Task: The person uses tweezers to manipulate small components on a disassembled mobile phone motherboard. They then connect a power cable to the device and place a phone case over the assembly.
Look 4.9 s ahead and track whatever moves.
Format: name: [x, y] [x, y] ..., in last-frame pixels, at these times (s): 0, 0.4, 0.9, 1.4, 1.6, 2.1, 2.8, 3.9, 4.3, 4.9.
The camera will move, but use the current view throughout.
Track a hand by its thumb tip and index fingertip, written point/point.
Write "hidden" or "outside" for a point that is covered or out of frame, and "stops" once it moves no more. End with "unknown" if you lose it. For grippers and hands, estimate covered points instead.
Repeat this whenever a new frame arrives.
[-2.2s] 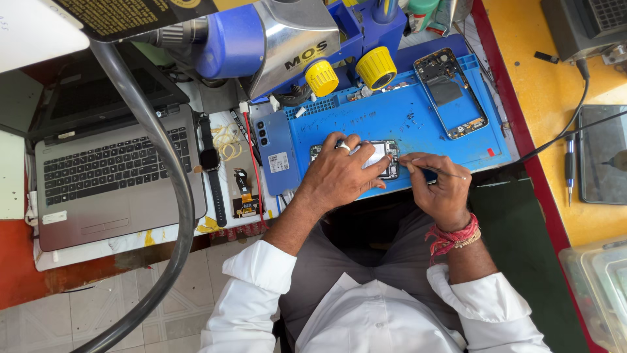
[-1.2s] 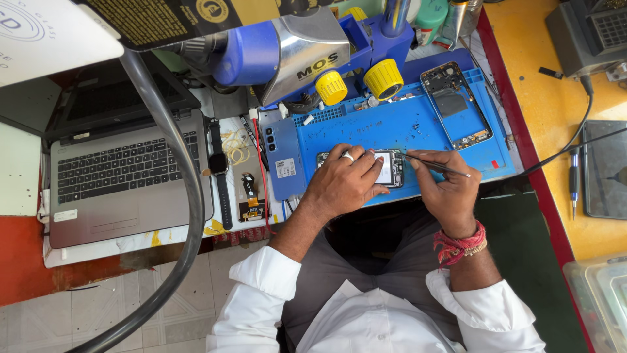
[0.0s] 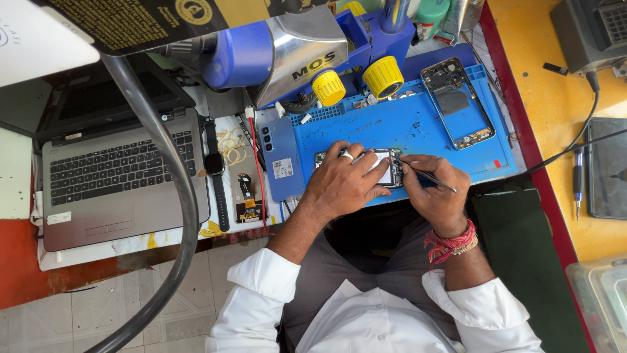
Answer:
left hand: [388, 196]/[384, 164] [388, 196]/[385, 166] [388, 196]/[386, 167] [388, 195]/[385, 167] [387, 195]/[385, 166] [388, 198]/[384, 165] [388, 195]/[383, 166] [381, 191]/[390, 151] [391, 148]/[393, 147] [390, 147]/[390, 147]

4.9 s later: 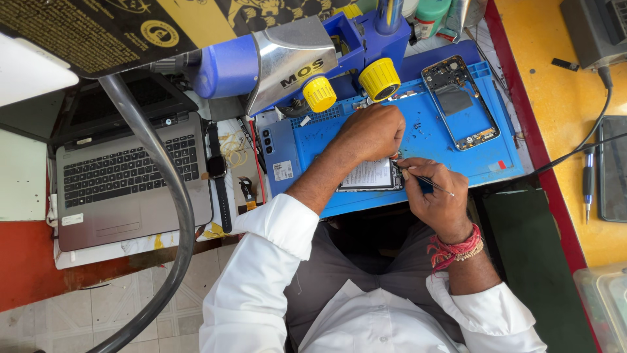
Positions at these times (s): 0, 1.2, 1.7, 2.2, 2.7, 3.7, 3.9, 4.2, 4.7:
metal tweezers: [427, 182] [408, 198] [415, 198] [416, 198] [418, 198] [427, 188] [427, 189] [430, 189] [447, 184]
left hand: [390, 148]/[390, 148] [393, 144]/[398, 139] [394, 143]/[397, 139] [394, 143]/[396, 140] [393, 143]/[396, 139] [398, 143]/[400, 143] [398, 142]/[398, 143] [397, 142]/[398, 142] [396, 151]/[394, 151]
right hand: [407, 169]/[416, 167] [406, 177]/[416, 181] [407, 179]/[418, 182] [408, 177]/[419, 181] [409, 178]/[421, 182] [410, 174]/[424, 176] [409, 174]/[423, 176] [412, 174]/[425, 176] [428, 171]/[441, 171]

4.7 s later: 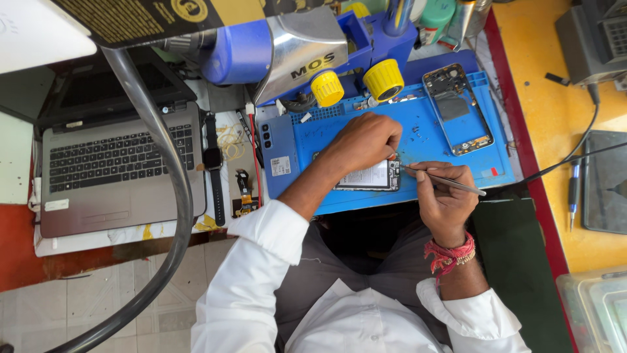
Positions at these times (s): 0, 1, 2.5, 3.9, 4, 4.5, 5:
metal tweezers: [443, 180] [396, 143] [384, 128] stops
phone housing frame with black patch: [458, 110] [458, 110] [464, 99] [429, 134] [414, 142] [395, 142] [402, 140]
left hand: [391, 150]/[389, 150] [399, 232]/[372, 178] [404, 225]/[370, 172] [359, 178]/[344, 145] [351, 152]/[345, 126] [351, 132]/[360, 124] [363, 138]/[369, 128]
right hand: [421, 170]/[434, 170] [408, 144]/[407, 142] [449, 134]/[521, 90] [494, 131]/[453, 154] [478, 133]/[441, 156] [500, 122]/[428, 151] [460, 139]/[459, 130]

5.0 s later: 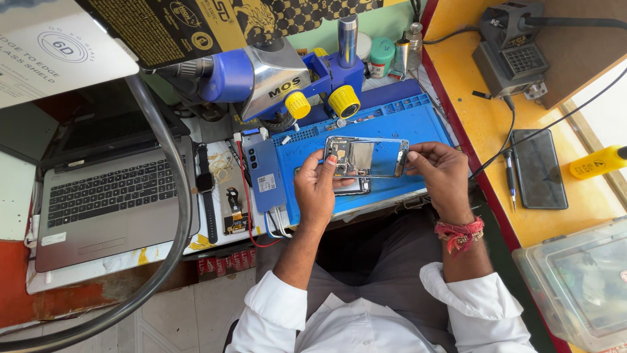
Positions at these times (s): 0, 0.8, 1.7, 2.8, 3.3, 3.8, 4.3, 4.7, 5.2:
phone housing frame with black patch: [365, 158] [373, 167] [365, 181] [329, 226] [328, 222] [327, 218] [323, 215] stops
left hand: [333, 156]/[338, 150] [333, 165]/[344, 160] [328, 182]/[332, 171] [306, 225]/[306, 220] [306, 224]/[304, 219] [301, 222]/[300, 213] stops
right hand: [411, 153]/[409, 147] [416, 156]/[415, 152] [405, 173]/[409, 164] [339, 211]/[329, 210] [335, 212]/[333, 206] [328, 198]/[325, 191] [327, 195]/[317, 191] stops

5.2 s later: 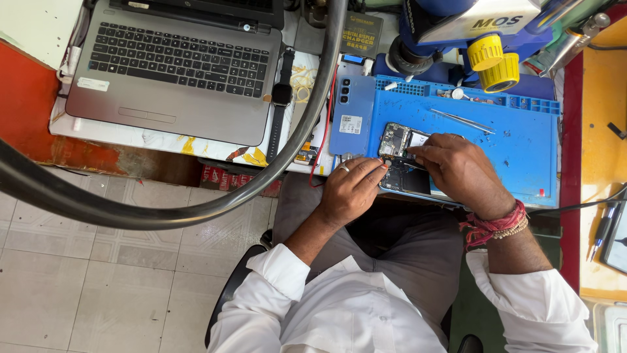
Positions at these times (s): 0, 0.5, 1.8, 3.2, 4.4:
right hand: [418, 161]/[412, 152] [419, 163]/[412, 154] [420, 165]/[409, 156] [425, 172]/[406, 153] [420, 170]/[408, 154]

